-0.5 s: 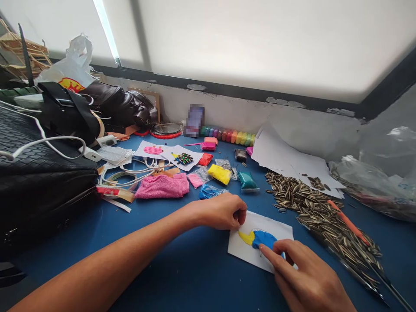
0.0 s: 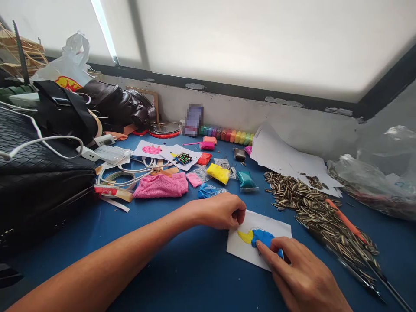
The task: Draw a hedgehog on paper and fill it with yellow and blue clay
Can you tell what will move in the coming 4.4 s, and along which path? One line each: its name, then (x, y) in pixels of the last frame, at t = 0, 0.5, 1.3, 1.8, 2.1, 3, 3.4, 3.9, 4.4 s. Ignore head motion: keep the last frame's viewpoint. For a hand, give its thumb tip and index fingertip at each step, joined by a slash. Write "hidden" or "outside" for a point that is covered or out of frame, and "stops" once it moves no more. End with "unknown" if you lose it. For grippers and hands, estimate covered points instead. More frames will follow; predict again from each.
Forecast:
left hand: (234, 226)/(238, 228) (233, 226)/(238, 228) (233, 226)/(238, 228) (233, 226)/(237, 228) (234, 245)/(237, 227) (236, 248)/(238, 226) stops
right hand: (277, 258)/(256, 244) (281, 255)/(256, 242) (277, 257)/(254, 244) (273, 264)/(252, 253) (274, 262)/(254, 252) (274, 260)/(254, 246) (279, 261)/(255, 245) (278, 258)/(256, 241) (278, 260)/(256, 245)

